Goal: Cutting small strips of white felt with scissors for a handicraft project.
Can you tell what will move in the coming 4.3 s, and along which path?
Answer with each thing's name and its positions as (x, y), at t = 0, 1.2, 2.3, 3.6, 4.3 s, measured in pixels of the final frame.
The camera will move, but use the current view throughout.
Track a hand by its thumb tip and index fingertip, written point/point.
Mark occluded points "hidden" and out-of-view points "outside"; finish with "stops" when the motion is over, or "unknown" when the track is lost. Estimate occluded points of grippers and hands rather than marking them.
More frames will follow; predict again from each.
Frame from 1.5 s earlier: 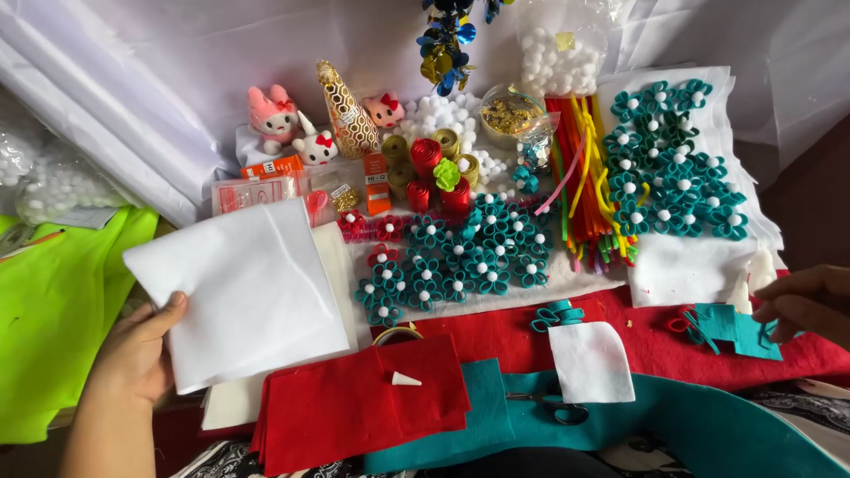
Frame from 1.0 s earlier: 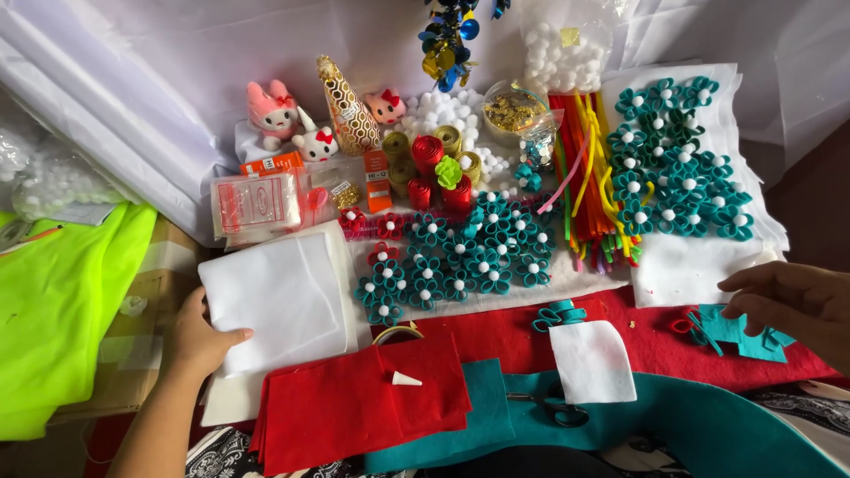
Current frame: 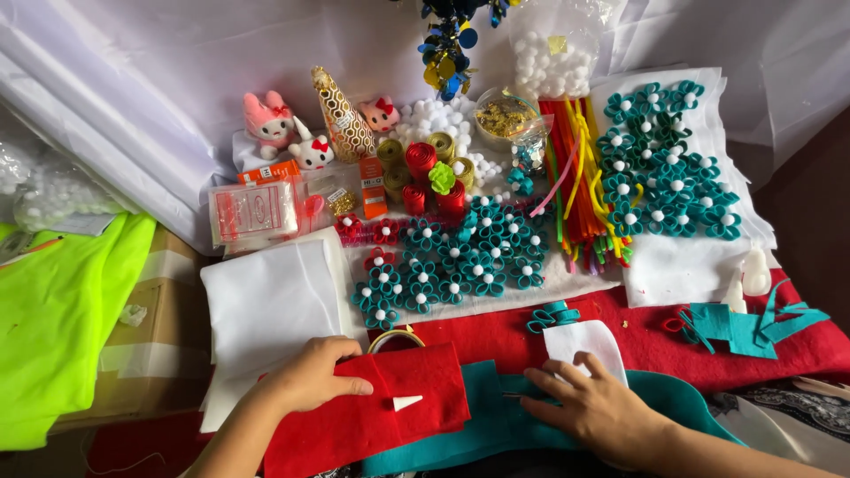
stack of red felt pieces: (365, 412) (265, 332) (260, 325) stops
small white felt square: (584, 348) (584, 348) (593, 353) (510, 337) (488, 316)
black-handled scissors: (529, 397) (529, 397) (529, 397) (637, 319) (600, 355)
small white cone cap: (405, 402) (455, 376) (451, 320) hidden hidden
left hand: (371, 386)/(351, 379) (265, 323)/(218, 320) (502, 419)/(511, 418) (502, 379)/(496, 329) (479, 359)/(463, 304)
right hand: (556, 410)/(523, 398) (480, 423)/(450, 398) (614, 333)/(602, 323) (629, 343)/(594, 308) (603, 375)/(573, 381)

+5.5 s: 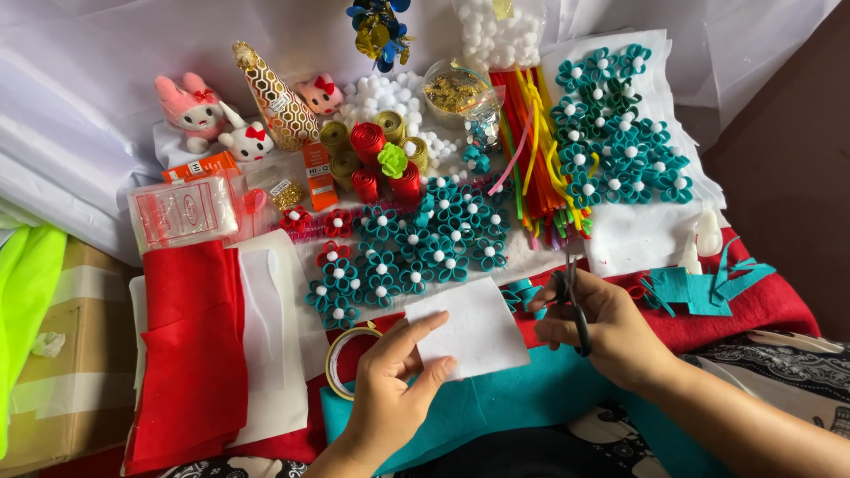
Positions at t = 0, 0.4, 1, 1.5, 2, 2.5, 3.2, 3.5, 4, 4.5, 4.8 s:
small white felt square: (467, 331) (434, 295) (450, 306) (444, 304) (453, 315) (482, 347) (428, 289) (494, 312) (500, 407) (439, 343) (424, 312)
black-handled scissors: (572, 295) (545, 322) (530, 359) (535, 360) (536, 357) (558, 320) (563, 302) (551, 322) (542, 351) (548, 327) (527, 386)
left hand: (453, 361)/(446, 316) (426, 340)/(408, 293) (440, 355)/(422, 299) (436, 347)/(414, 296) (440, 356)/(417, 298) (465, 382)/(447, 326) (414, 334)/(402, 293) (478, 393)/(472, 326) (488, 429)/(485, 359) (445, 367)/(442, 318) (444, 352)/(416, 294)
right hand: (537, 330)/(546, 303) (541, 338)/(516, 336) (539, 374)/(507, 385) (540, 377)/(515, 389) (546, 376)/(513, 383) (529, 352)/(522, 330) (537, 319)/(528, 319) (522, 351)/(520, 334) (532, 395)/(530, 376) (527, 361)/(529, 323) (526, 420)/(511, 397)

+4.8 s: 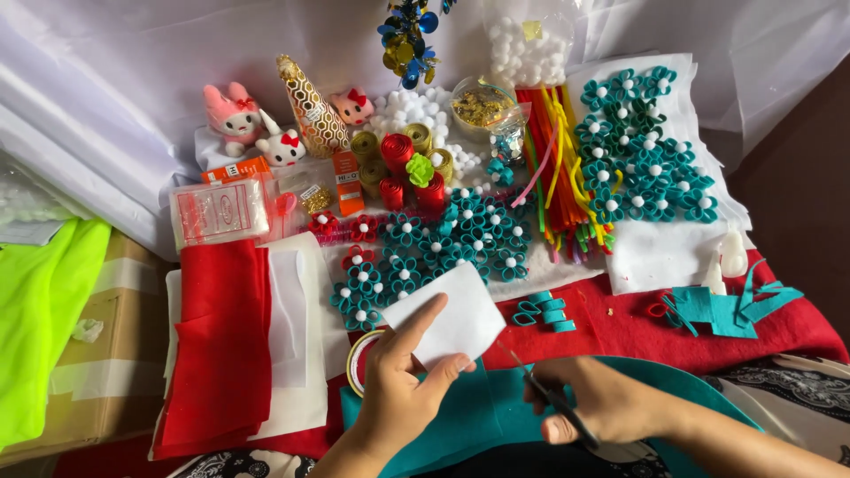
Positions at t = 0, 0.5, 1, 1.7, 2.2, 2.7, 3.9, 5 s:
small white felt square: (448, 316) (477, 345) (478, 342) (479, 339) (481, 340) (478, 338) (474, 334) (481, 342)
black-handled scissors: (547, 394) (538, 407) (534, 403) stops
left hand: (466, 357)/(441, 298) (500, 373)/(470, 327) (505, 372)/(467, 326) (504, 368)/(469, 320) (503, 373)/(471, 319) (498, 371)/(468, 314) (499, 371)/(464, 310) (508, 381)/(471, 317)
right hand: (545, 429)/(529, 408) (542, 443)/(507, 418) (537, 433)/(511, 419) (534, 434)/(519, 423) (532, 436)/(518, 425) (527, 432)/(519, 422) (529, 431)/(530, 432) (535, 430)/(524, 431)

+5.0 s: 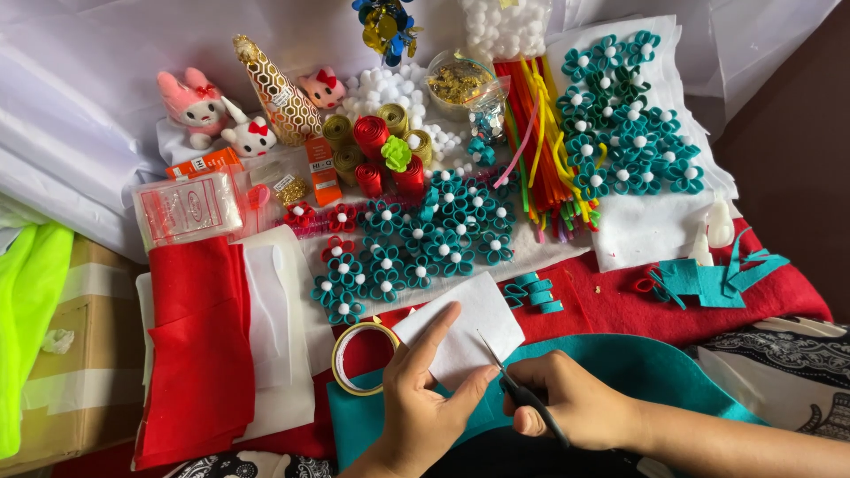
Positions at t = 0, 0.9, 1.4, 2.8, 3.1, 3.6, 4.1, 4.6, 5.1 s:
small white felt square: (462, 329) (464, 331) (463, 331) (473, 341) stops
left hand: (491, 367)/(450, 304) (493, 370)/(454, 308) (494, 369)/(452, 308) (494, 375)/(461, 311) (493, 374)/(458, 310) (497, 380)/(465, 315) (496, 378)/(465, 327) (493, 373)/(486, 356) (489, 370)/(482, 355)

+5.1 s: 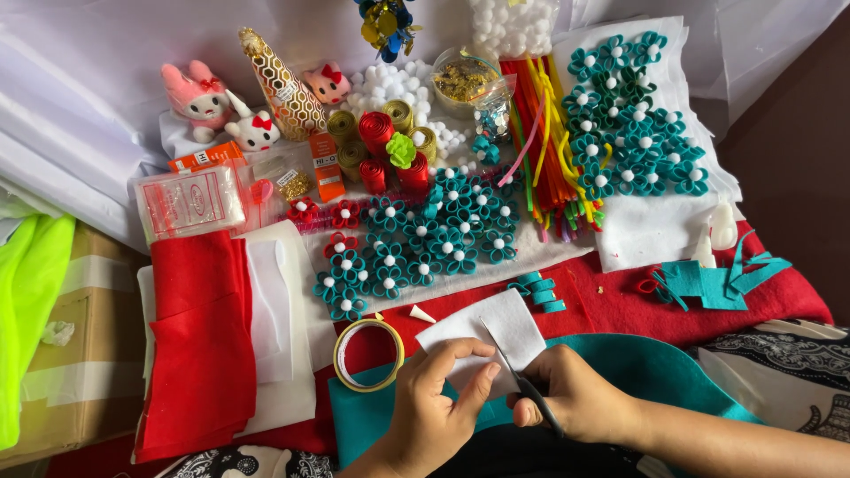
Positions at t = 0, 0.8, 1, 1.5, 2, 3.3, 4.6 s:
small white felt square: (482, 341) (487, 339) (486, 340) (494, 344) (496, 347) (462, 360) (387, 343)
black-handled scissors: (521, 378) (521, 376) (522, 376) (521, 377) (522, 374) (517, 369) (534, 319)
left hand: (495, 366)/(488, 352) (502, 372)/(495, 358) (502, 373)/(495, 358) (501, 373)/(494, 356) (505, 373)/(498, 357) (503, 376)/(495, 358) (408, 337)/(406, 307)
right hand: (522, 413)/(522, 412) (522, 407)/(531, 402) (523, 406)/(523, 400) (522, 409)/(539, 402) (519, 402)/(539, 399) (517, 404)/(504, 388) (511, 352)/(551, 350)

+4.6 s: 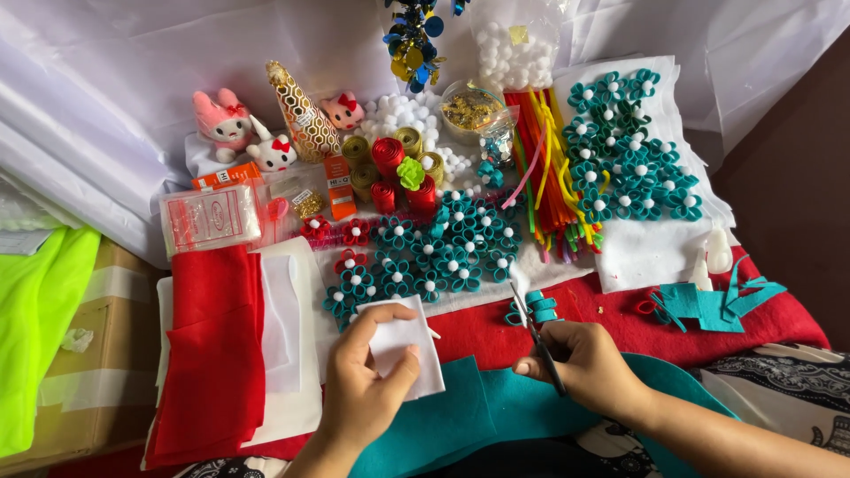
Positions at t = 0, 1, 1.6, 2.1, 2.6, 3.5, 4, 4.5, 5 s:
narrow white felt strip: hidden (468, 344) (493, 376) (455, 330) (463, 330) (477, 346) (475, 347) (474, 366) (479, 366)
black-handled scissors: (537, 337) (548, 340) (557, 332) (530, 367) (525, 365) (531, 374) (530, 377) (536, 401) (538, 400)
left hand: (415, 351)/(414, 322) (466, 358)/(457, 321) (481, 389)/(492, 386) (453, 363)/(457, 342) (460, 364)/(465, 338) (465, 384)/(479, 350) (469, 380)/(485, 356) (475, 401)/(502, 371) (481, 403)/(505, 369)
right hand: (514, 370)/(553, 369) (538, 363)/(523, 357) (527, 356)/(534, 352) (526, 390)/(512, 386) (514, 409)/(507, 396) (527, 392)/(549, 403) (530, 398)/(553, 407) (526, 429)/(533, 423) (527, 424)/(531, 416)

